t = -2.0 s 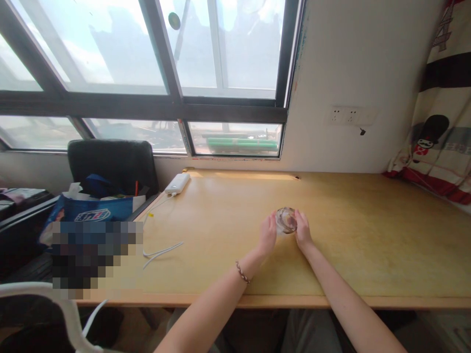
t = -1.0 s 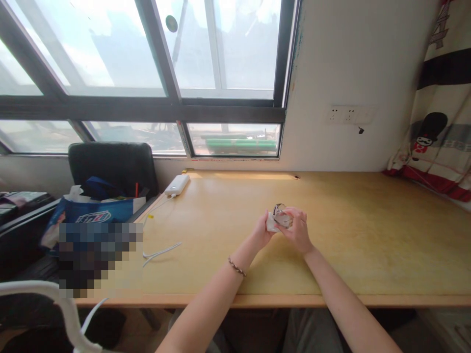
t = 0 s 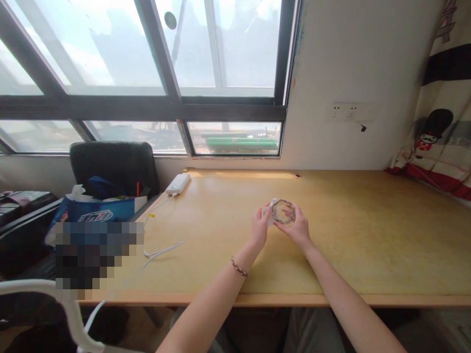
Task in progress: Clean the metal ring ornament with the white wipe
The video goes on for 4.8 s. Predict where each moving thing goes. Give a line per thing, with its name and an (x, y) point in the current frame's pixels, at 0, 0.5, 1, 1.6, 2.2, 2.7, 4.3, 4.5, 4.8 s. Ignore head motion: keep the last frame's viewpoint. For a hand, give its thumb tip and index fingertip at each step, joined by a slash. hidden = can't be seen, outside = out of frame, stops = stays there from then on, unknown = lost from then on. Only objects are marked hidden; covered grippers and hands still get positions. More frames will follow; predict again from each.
white wipe: (271, 210) (283, 206) (286, 225) (276, 206) (278, 212) (278, 213) (289, 222) (288, 212) (276, 208)
left hand: (270, 209)/(271, 207) (285, 219)/(289, 213) (285, 220)/(291, 224) (280, 220)/(281, 215) (285, 219)/(288, 224) (286, 223)/(287, 221) (284, 217)/(287, 228) (284, 216)/(291, 211) (270, 205)/(279, 207)
right hand: (277, 223)/(289, 203) (281, 221)/(289, 204) (285, 219)/(290, 203) (280, 224)/(279, 211) (284, 218)/(290, 203) (286, 217)/(290, 203) (281, 221)/(291, 202) (282, 221)/(287, 203) (280, 222)/(282, 204)

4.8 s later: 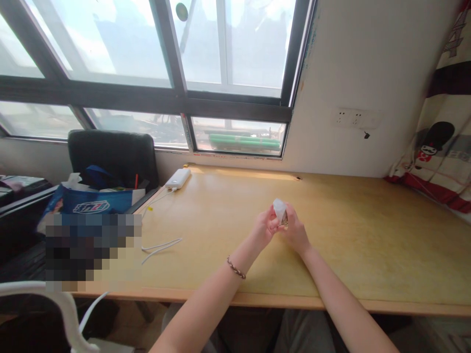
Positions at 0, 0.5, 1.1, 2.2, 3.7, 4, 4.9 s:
metal ring ornament: (283, 218) (281, 212) (286, 215) (291, 213) (291, 212) (287, 215) (304, 205)
white wipe: (279, 209) (284, 225) (277, 210) (277, 208) (266, 228) (266, 240) (268, 231)
left hand: (273, 206)/(281, 208) (290, 225)/(286, 229) (273, 222)/(279, 218) (281, 227)/(282, 211) (266, 206)/(263, 217) (277, 211)/(278, 221) (273, 210)/(273, 211)
right hand: (281, 224)/(284, 205) (281, 225)/(287, 206) (280, 225)/(284, 208) (283, 219)/(291, 208) (284, 219)/(291, 208) (280, 225)/(285, 207) (298, 212)/(298, 210)

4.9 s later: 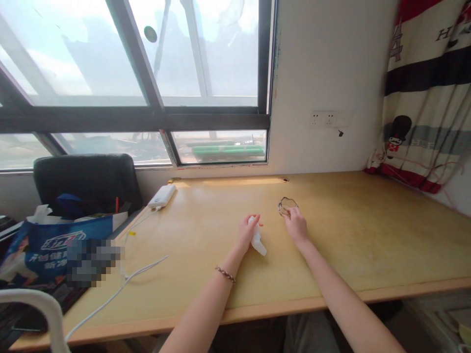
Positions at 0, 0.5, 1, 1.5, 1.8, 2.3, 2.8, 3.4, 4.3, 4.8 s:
metal ring ornament: (288, 207) (314, 195) stops
white wipe: (257, 238) (260, 235) (263, 233) (263, 225) (261, 222) (264, 230) (264, 228) (272, 223) (269, 223) (271, 226)
left hand: (259, 216)/(260, 217) (261, 217)/(262, 221) (261, 215)/(264, 221) (256, 215)/(258, 218) (257, 217)/(258, 217) (259, 219)/(260, 219) (260, 220)/(259, 220) (260, 221)/(258, 221) (258, 216)/(260, 217) (261, 225)/(261, 222)
right hand: (285, 214)/(285, 212) (313, 201)/(315, 199) (314, 200)/(314, 198) (291, 204)/(289, 203) (262, 234)/(264, 218) (269, 228)/(266, 220) (267, 238)/(264, 218) (282, 217)/(277, 219) (276, 224)/(274, 225) (282, 223)/(280, 223)

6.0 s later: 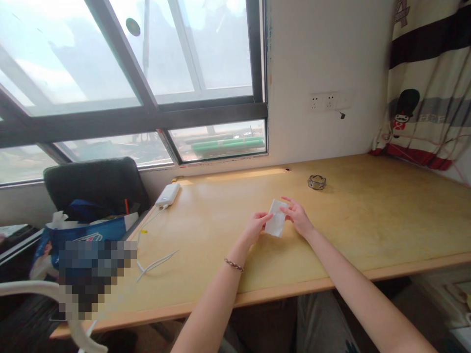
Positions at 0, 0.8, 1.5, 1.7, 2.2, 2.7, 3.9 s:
left hand: (273, 215)/(276, 219) (276, 219)/(277, 221) (271, 215)/(271, 219) (269, 212)/(268, 216) (268, 210)/(264, 204) (274, 217)/(271, 205) (277, 225)/(281, 226)
right hand: (283, 209)/(282, 198) (278, 216)/(279, 205) (283, 210)/(284, 210) (287, 206)/(288, 206) (288, 204)/(287, 198) (292, 201)/(295, 195) (282, 215)/(277, 215)

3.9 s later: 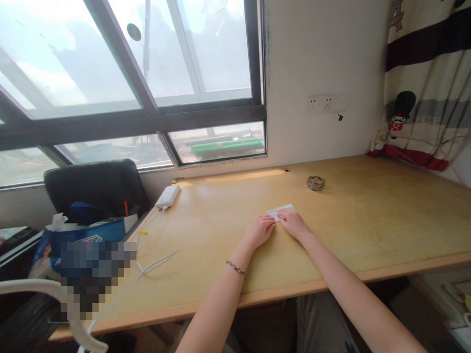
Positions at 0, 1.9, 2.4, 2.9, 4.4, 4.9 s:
white wipe: (280, 212) (326, 208) stops
left hand: (276, 226)/(280, 227) (255, 205)/(257, 199) unknown
right hand: (281, 216)/(276, 216) (254, 213)/(252, 202) unknown

